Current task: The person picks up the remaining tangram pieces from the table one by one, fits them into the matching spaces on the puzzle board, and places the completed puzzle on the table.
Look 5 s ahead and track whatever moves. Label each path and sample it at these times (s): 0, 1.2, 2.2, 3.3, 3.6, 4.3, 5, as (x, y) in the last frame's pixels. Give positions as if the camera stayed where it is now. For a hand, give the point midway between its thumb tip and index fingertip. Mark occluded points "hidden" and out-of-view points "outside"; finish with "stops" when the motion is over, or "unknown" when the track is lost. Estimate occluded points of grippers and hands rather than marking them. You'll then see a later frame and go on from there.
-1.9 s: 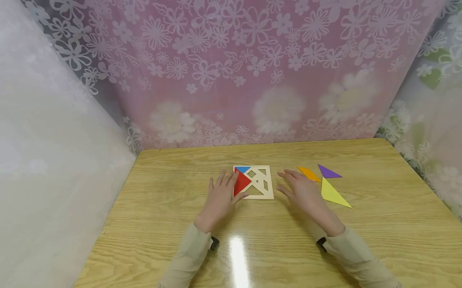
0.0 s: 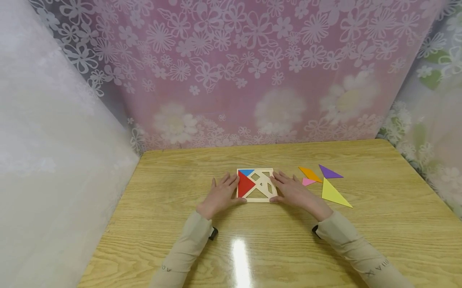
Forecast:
square wooden tangram board: (257, 185) (263, 192) (268, 198) stops
left hand: (248, 188) (254, 196) (258, 202) (261, 205) (262, 206) unknown
right hand: (274, 188) (282, 196) (287, 202) (290, 201) (316, 187) (336, 193) (339, 197)

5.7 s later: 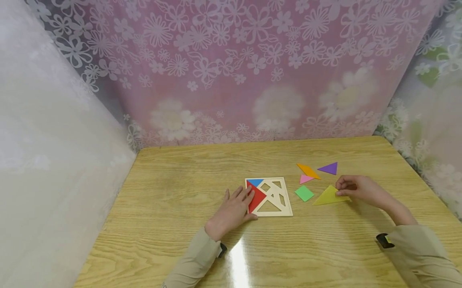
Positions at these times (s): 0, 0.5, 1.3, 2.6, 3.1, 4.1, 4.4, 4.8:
large yellow triangle piece: (331, 197) (325, 194) (305, 191) (273, 202) (270, 207) stops
right hand: (339, 192) (334, 187) (311, 183) (280, 194) (275, 198) stops

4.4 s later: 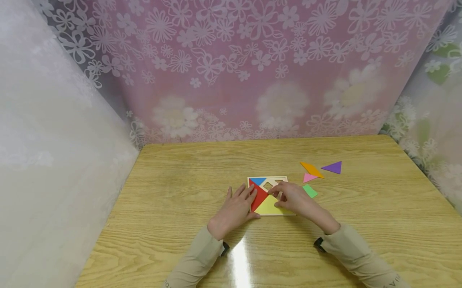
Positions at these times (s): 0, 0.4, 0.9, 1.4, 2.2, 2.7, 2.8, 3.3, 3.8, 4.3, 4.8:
orange parallelogram piece: (312, 170) (312, 170) (312, 170) (311, 167) (311, 169) (312, 169) (312, 169) (302, 175) (290, 181) (285, 186) (284, 192)
right hand: (276, 200) (277, 197) (289, 182) (311, 165) (313, 169) (311, 163) (310, 163) (301, 168) (290, 172) (285, 179) (283, 184)

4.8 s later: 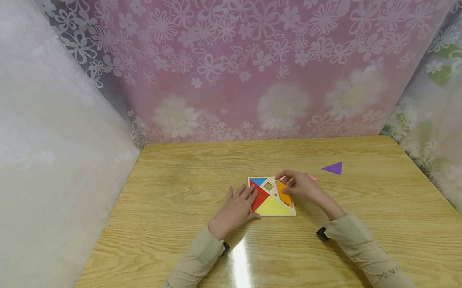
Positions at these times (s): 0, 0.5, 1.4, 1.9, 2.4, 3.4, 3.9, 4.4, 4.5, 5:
green square piece: (308, 194) (308, 194) (308, 194) (308, 194) (307, 192) (304, 187) (290, 181) (274, 183) (272, 184) (269, 185)
right hand: (283, 185) (284, 191) (288, 184) (302, 177) (310, 192) (307, 180) (295, 175) (278, 177) (276, 178) (273, 181)

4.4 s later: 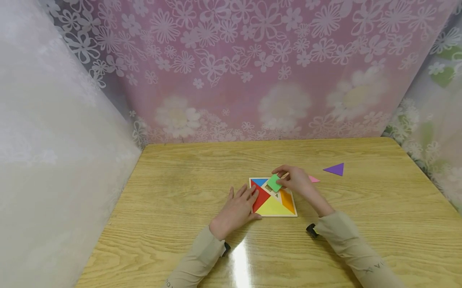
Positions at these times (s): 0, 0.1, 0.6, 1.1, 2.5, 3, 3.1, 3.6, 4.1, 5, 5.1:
small pink triangle piece: (313, 179) (313, 179) (313, 179) (313, 179) (308, 180) (310, 180) (310, 180) (303, 175) (295, 176) (280, 188) (279, 188)
right hand: (279, 178) (277, 179) (274, 181) (274, 182) (312, 174) (313, 179) (314, 178) (309, 173) (300, 173) (283, 183) (283, 184)

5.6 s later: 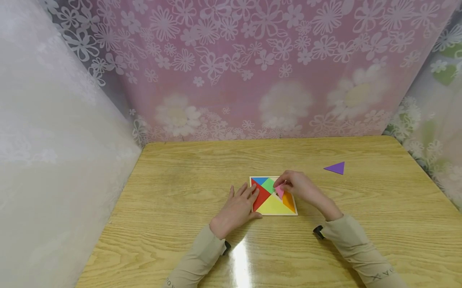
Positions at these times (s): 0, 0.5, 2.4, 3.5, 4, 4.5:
purple triangle piece: (337, 168) (337, 168) hidden (333, 169) (337, 177) (328, 176)
right hand: (282, 187) (279, 191) (313, 164) (337, 169) (339, 176) (327, 172)

